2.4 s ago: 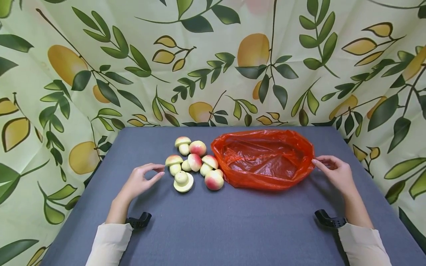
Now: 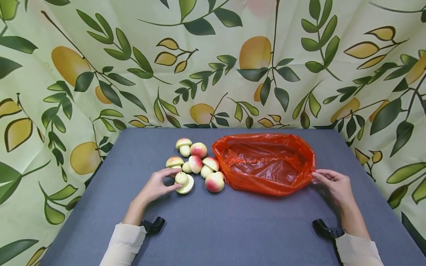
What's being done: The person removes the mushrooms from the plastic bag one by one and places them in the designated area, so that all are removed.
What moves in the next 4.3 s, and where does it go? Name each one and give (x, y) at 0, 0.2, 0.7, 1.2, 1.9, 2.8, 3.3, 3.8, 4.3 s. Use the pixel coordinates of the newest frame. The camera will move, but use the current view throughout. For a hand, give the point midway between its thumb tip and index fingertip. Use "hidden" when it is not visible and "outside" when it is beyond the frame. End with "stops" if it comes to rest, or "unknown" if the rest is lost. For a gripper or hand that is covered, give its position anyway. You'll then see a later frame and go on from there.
toy mushroom with red and cream cap: (184, 183) (184, 183) (183, 182) (183, 180) (186, 176) (192, 169) (197, 168) (204, 165) (207, 162)
left hand: (182, 181) (183, 181) (181, 179) (181, 178) (182, 173) (189, 168) (193, 166) (201, 162) (205, 159)

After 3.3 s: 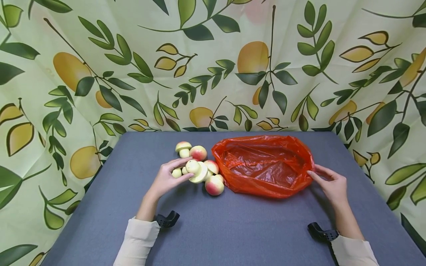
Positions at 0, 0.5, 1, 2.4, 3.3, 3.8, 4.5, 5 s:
toy mushroom with red and cream cap: (196, 171) (204, 167) (207, 164) (221, 157) (230, 160) (231, 161) (254, 167) (254, 167)
left hand: (193, 169) (201, 165) (204, 162) (219, 155) (230, 158) (232, 159) (225, 165) (219, 170)

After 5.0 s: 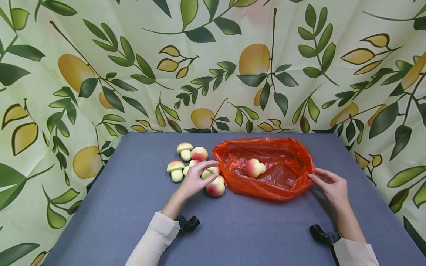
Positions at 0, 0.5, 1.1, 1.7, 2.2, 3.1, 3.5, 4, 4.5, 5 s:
left hand: (220, 170) (217, 175) (215, 180) (217, 185) (218, 188) (218, 190) (217, 190) (215, 191) (212, 190) (213, 184)

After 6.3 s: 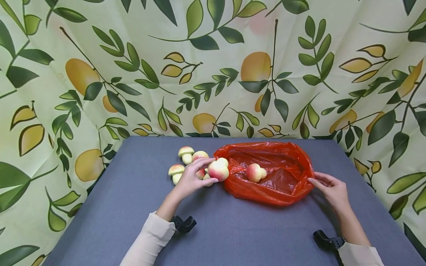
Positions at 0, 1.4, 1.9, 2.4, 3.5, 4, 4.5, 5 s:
toy mushroom with red and cream cap: (218, 170) (231, 162) (234, 162) (240, 174) stops
left hand: (218, 172) (232, 163) (236, 163) (236, 165) (222, 170) (219, 171) (219, 171) (219, 177)

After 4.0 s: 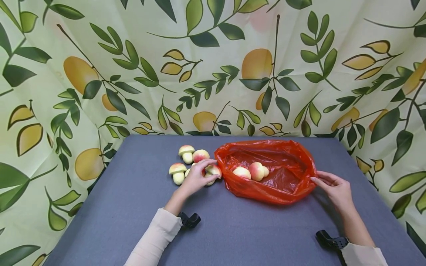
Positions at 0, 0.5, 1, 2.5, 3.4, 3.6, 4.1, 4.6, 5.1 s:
toy mushroom with red and cream cap: (212, 174) (213, 174) (213, 179) (215, 187) (214, 184) (213, 183) (214, 179) (215, 176) (217, 170)
left hand: (220, 170) (220, 170) (220, 176) (219, 182) (218, 180) (218, 179) (217, 175) (219, 171) (220, 165)

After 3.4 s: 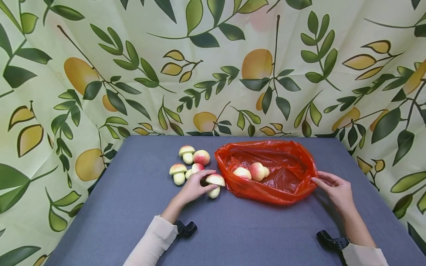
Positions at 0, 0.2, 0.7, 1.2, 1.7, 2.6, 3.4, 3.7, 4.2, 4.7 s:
toy mushroom with red and cream cap: (214, 185) (214, 184) (214, 179) (216, 176) (217, 170) (220, 161) (224, 158) (225, 158) (227, 158) (229, 157)
left hand: (219, 181) (218, 180) (217, 175) (219, 171) (220, 166) (222, 156) (226, 153) (227, 153) (229, 152) (231, 152)

